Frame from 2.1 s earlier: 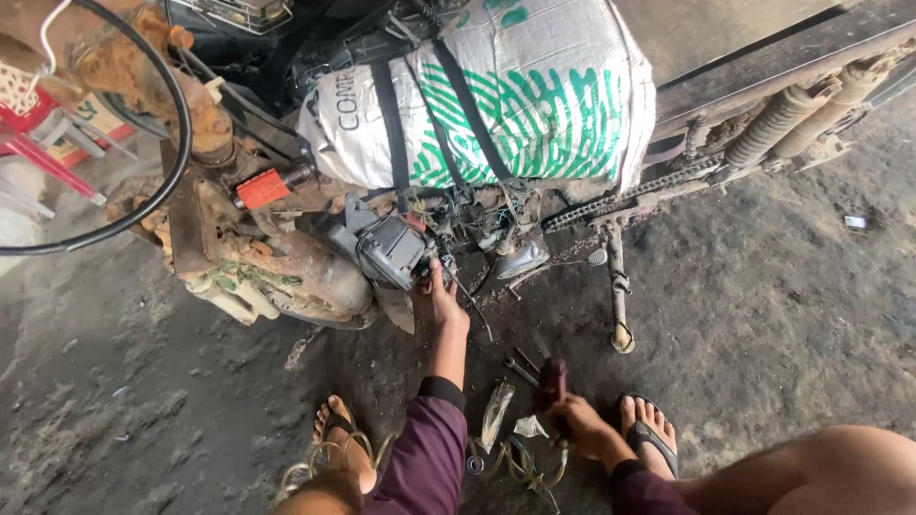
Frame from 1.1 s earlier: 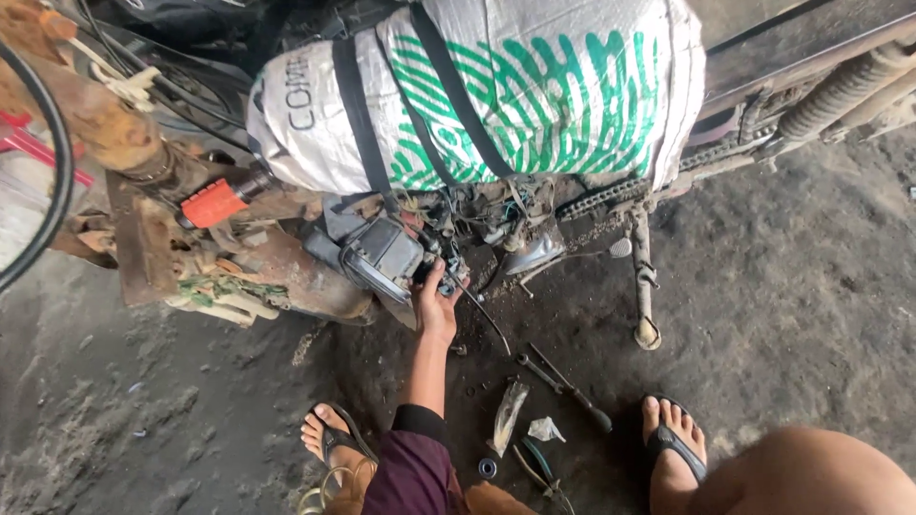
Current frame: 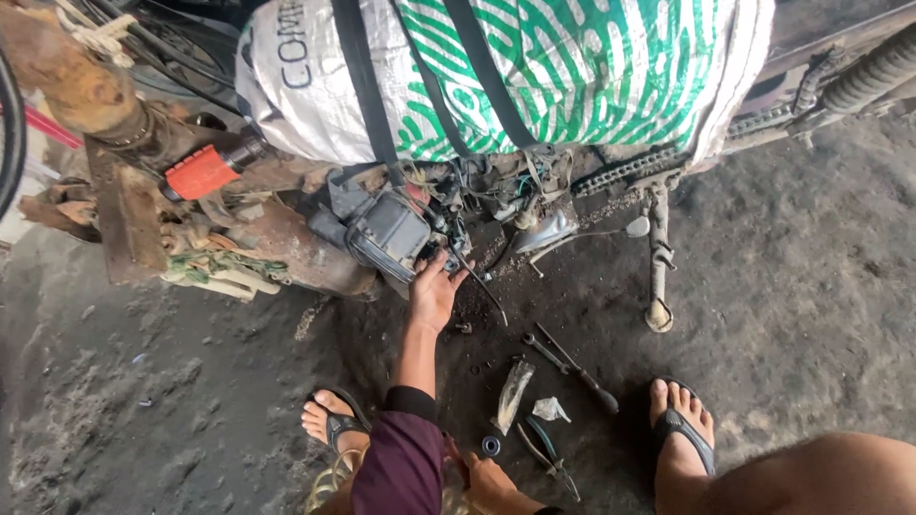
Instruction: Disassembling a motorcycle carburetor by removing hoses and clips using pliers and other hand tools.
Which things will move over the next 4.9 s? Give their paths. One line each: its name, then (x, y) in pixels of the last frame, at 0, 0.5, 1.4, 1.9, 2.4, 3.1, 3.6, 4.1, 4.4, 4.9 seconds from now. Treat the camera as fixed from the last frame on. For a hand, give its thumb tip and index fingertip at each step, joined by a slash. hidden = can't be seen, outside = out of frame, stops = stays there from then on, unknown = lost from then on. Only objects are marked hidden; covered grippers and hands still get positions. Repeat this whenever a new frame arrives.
red air blow gun with coiled hose: (455, 456) hidden hidden hidden (398, 354) stops
dark-handled screwdriver: (582, 375) (582, 375) (582, 375) (582, 375) (582, 375) (558, 358) (506, 323) stops
left hand: (443, 254)/(429, 269) (439, 248)/(435, 248) (438, 251)/(433, 253) (437, 254)/(436, 255) (437, 251)/(431, 250) (435, 254)/(442, 239) (436, 254)/(451, 245) (436, 252)/(461, 241) stops
right hand: (525, 465)/(528, 459) (424, 451)/(423, 442) outside unknown

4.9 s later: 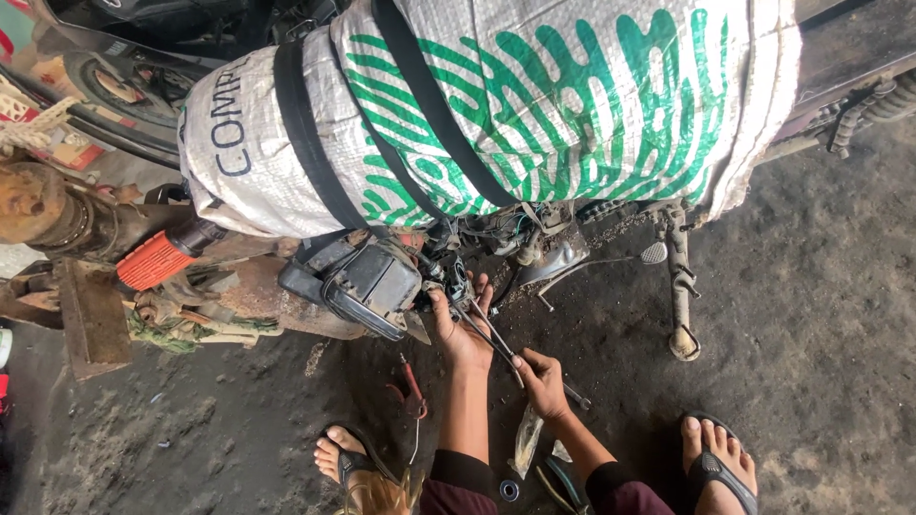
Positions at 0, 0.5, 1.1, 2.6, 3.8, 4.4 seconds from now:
dark-handled screwdriver: (512, 356) (515, 352) (510, 337) (497, 324) (492, 314) (486, 309)
left hand: (434, 294)/(464, 277) (437, 288)/(445, 279) (441, 285)/(448, 282) (438, 286)/(444, 283) (439, 288)/(450, 280) (452, 299)/(462, 284)
right hand: (512, 357)/(529, 377) (522, 348)/(523, 369) (522, 350)/(525, 349) (499, 334)/(508, 330) (484, 318)/(494, 315) (483, 305)/(480, 306)

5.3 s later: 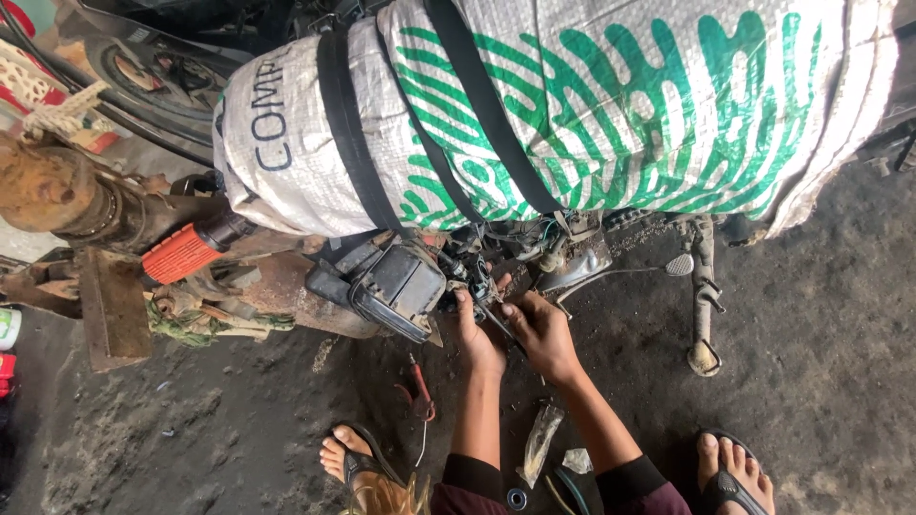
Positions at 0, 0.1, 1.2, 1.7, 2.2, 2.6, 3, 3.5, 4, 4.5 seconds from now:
dark-handled screwdriver: (515, 315) (517, 316) (573, 350) (557, 370) (531, 362) (516, 340) stops
left hand: (467, 294)/(479, 277) (465, 295)/(476, 277) (466, 296)/(471, 277) (464, 296)/(445, 326) (465, 290)/(452, 316) (467, 278)/(449, 298) (477, 279)/(454, 312) stops
right hand: (503, 307)/(503, 311) (501, 307)/(503, 310) (558, 352)/(564, 350) (557, 379)/(562, 387) (530, 377)/(525, 350) (507, 354)/(505, 345) (509, 346)/(507, 343) (516, 346)/(516, 352) (510, 337)/(510, 347) (511, 340)/(509, 342)

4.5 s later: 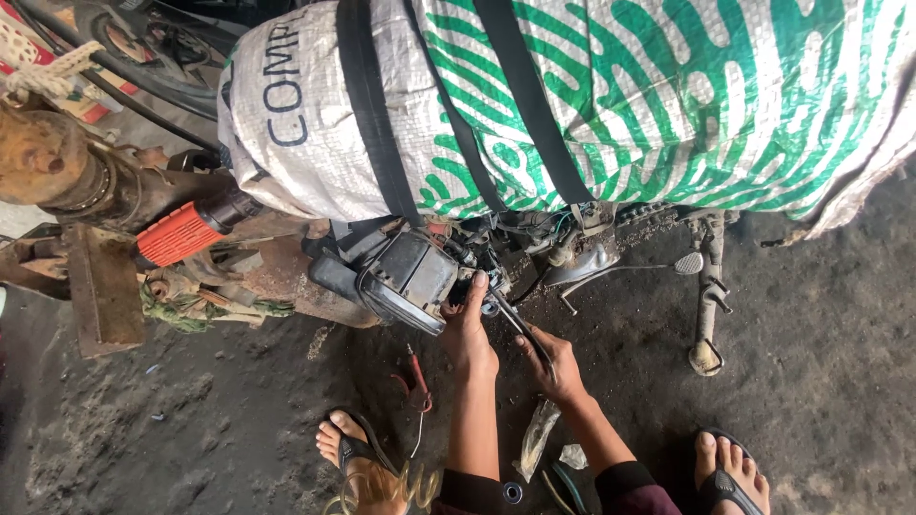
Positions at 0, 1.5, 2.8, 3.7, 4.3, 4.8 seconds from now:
dark-handled screwdriver: (527, 332) (533, 350) (546, 347) stops
metal carburetor body with hose: (484, 285) (495, 277) (513, 270) stops
left hand: (483, 276)/(455, 299) (505, 299)/(497, 286) (537, 288)/(494, 274) (536, 288)/(495, 274) (534, 286)/(490, 273) (525, 281)/(474, 268)
right hand: (517, 335)/(514, 337) (536, 354)/(527, 340) (556, 354)/(549, 346) stops

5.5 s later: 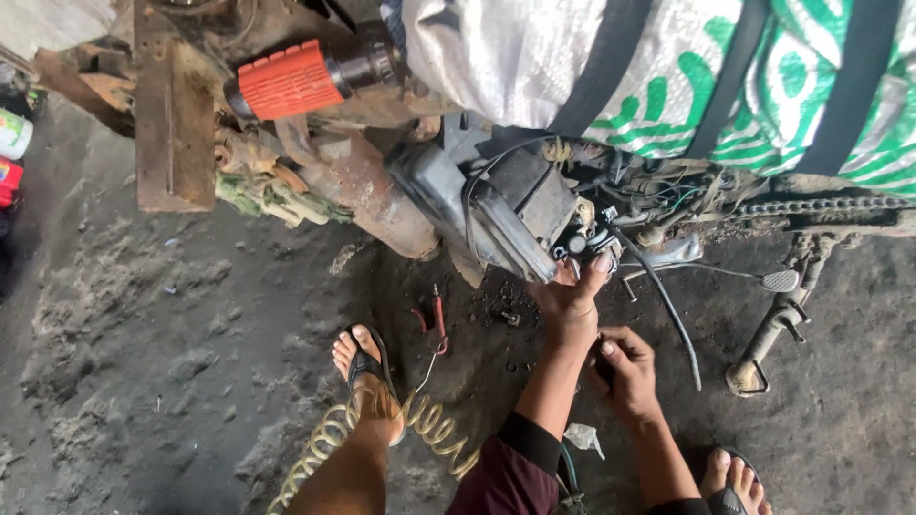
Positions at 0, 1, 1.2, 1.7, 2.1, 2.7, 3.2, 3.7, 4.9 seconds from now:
dark-handled screwdriver: (600, 348) (603, 321) (603, 316) (599, 310) (603, 297) (601, 291) hidden hidden hidden
left hand: (602, 250)/(527, 215) (603, 258)/(547, 228) (608, 258)/(557, 228) (601, 260)/(554, 235) (590, 252)/(539, 221) (595, 265)/(561, 239) (603, 257)/(539, 217) (605, 270)/(571, 239) (600, 263)/(593, 249)
right hand: (604, 343)/(595, 334) (597, 328)/(606, 325) (591, 321)/(604, 314) (585, 309)/(594, 310) (587, 303)/(595, 298) (582, 296)/(578, 318) (586, 291)/(584, 312) (584, 286)/(580, 305) (560, 265)/(564, 260)

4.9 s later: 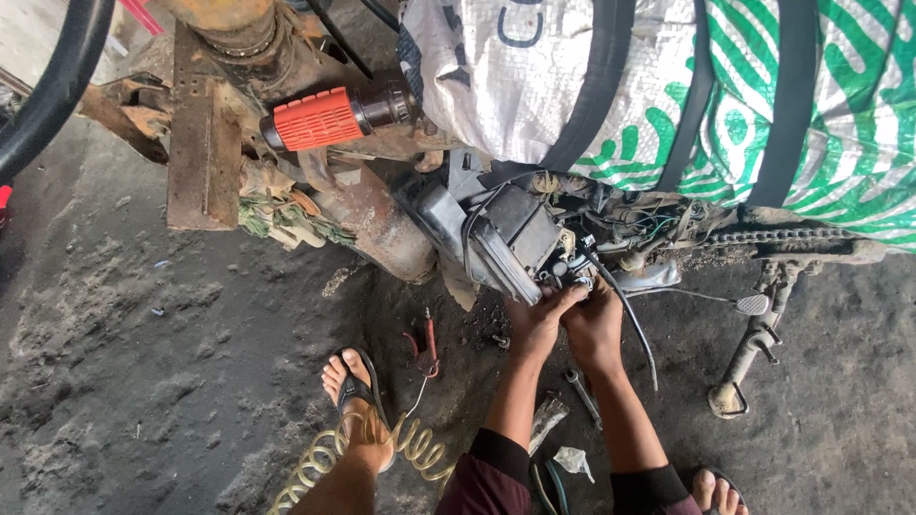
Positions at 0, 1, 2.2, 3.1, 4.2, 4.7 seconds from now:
metal carburetor body with hose: (571, 266) (567, 265) (568, 268) (562, 265) (559, 256) (559, 252)
carburetor float bowl: hidden (572, 285) (568, 289) (566, 283) (570, 296) (572, 324)
left hand: (584, 285)/(577, 272) (549, 294)/(527, 262) (542, 311)/(538, 295) (545, 266)/(506, 252) (546, 266)/(516, 243) (544, 273)/(515, 253)
right hand: (548, 287)/(551, 282) (575, 283)/(579, 267) (571, 288)/(583, 259) (567, 289)/(577, 259) (567, 326)/(578, 281) (575, 353)/(575, 307)

